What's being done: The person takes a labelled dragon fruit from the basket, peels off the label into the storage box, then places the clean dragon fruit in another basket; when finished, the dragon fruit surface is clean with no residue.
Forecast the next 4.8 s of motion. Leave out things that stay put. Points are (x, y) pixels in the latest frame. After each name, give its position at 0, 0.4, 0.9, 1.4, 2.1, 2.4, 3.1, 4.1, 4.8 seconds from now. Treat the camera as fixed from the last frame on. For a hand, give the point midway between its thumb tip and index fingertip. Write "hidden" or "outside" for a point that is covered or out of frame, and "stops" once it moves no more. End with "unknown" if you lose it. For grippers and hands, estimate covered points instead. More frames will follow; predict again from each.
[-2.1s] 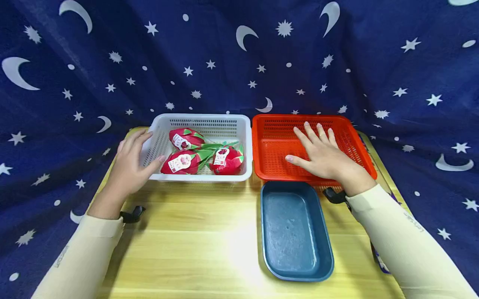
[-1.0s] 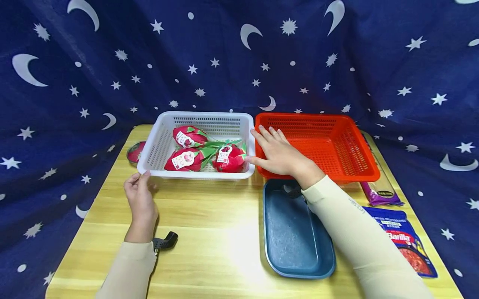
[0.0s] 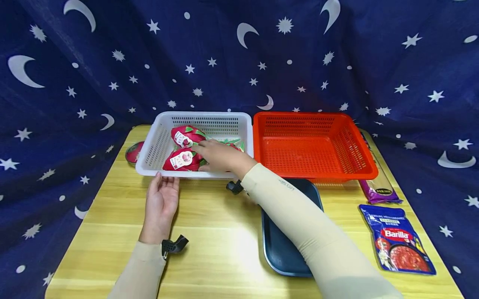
pink dragon fruit: (183, 161) (182, 161) (179, 161) (176, 161) (174, 159) (166, 153) (181, 173) (211, 206) (210, 208)
white fruit label: (181, 160) (181, 160) (177, 158) (171, 158) (166, 155) (159, 144) (174, 163) (202, 199) (207, 197)
right hand: (198, 159) (200, 160) (193, 160) (192, 157) (186, 156) (177, 148) (198, 166) (224, 201) (236, 210)

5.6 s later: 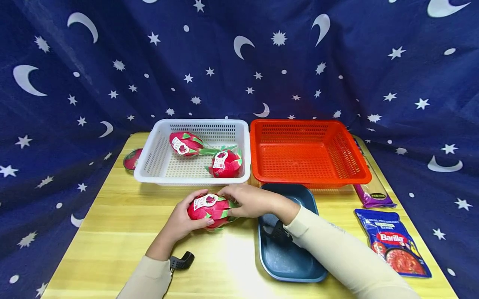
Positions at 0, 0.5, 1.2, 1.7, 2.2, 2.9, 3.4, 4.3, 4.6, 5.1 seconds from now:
pink dragon fruit: (209, 211) (210, 212) (211, 212) (211, 211) (212, 211) (211, 211) (207, 216) (261, 138) (274, 125) (287, 135)
white fruit label: (206, 201) (207, 204) (249, 203) (283, 213) stops
left hand: (214, 207) (216, 210) (216, 210) (216, 211) (216, 210) (216, 210) (212, 215) (265, 135) (279, 122) (292, 132)
right hand: (227, 208) (216, 201) (261, 203) (296, 207) (350, 184) (348, 182) stops

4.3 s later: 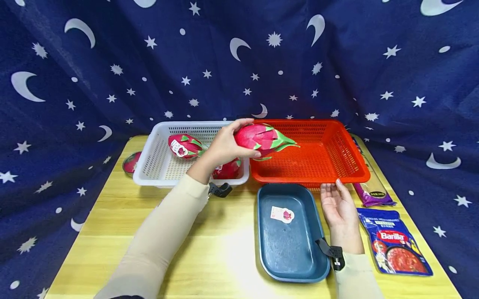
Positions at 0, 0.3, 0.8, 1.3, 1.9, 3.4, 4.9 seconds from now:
pink dragon fruit: (257, 139) (271, 125) (284, 135) (278, 142) stops
left hand: (262, 136) (276, 122) (290, 132) (283, 139) (280, 138) (204, 147) (160, 184)

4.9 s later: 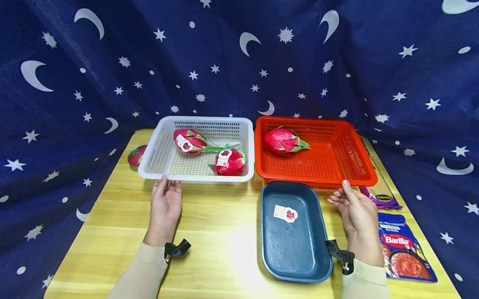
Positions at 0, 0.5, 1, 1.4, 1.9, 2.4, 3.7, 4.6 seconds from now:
pink dragon fruit: (190, 141) (190, 141) (190, 141) (190, 141) (187, 140) (184, 142) (179, 141) (205, 217)
white fruit label: (184, 144) (184, 144) (184, 144) (184, 144) (183, 143) (179, 143) (174, 140) (201, 221)
right hand: (349, 186) (286, 171) (212, 143) (199, 134) (195, 139) (191, 141) (192, 139) (218, 213)

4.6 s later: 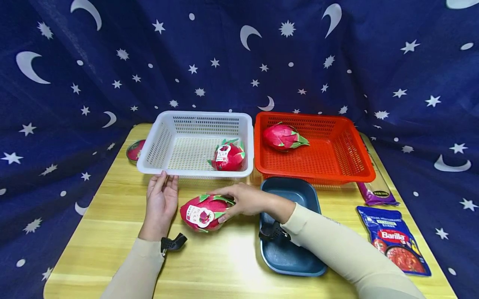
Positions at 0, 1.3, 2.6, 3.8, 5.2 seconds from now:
pink dragon fruit: (204, 213) (215, 204) stops
white fruit label: (200, 216) (213, 206) (204, 243) (282, 226) (282, 227)
left hand: (164, 174) (219, 206) stops
right hand: (217, 209) (231, 200) (224, 236) (302, 214) (346, 181)

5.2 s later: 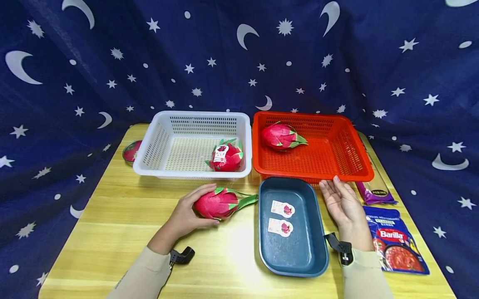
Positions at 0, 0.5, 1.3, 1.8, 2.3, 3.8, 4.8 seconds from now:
pink dragon fruit: (216, 204) (215, 202) (233, 165) (287, 150) (291, 152) (280, 161) (280, 161)
left hand: (221, 208) (219, 205) (236, 167) (296, 148) (301, 148) (266, 170) (199, 176)

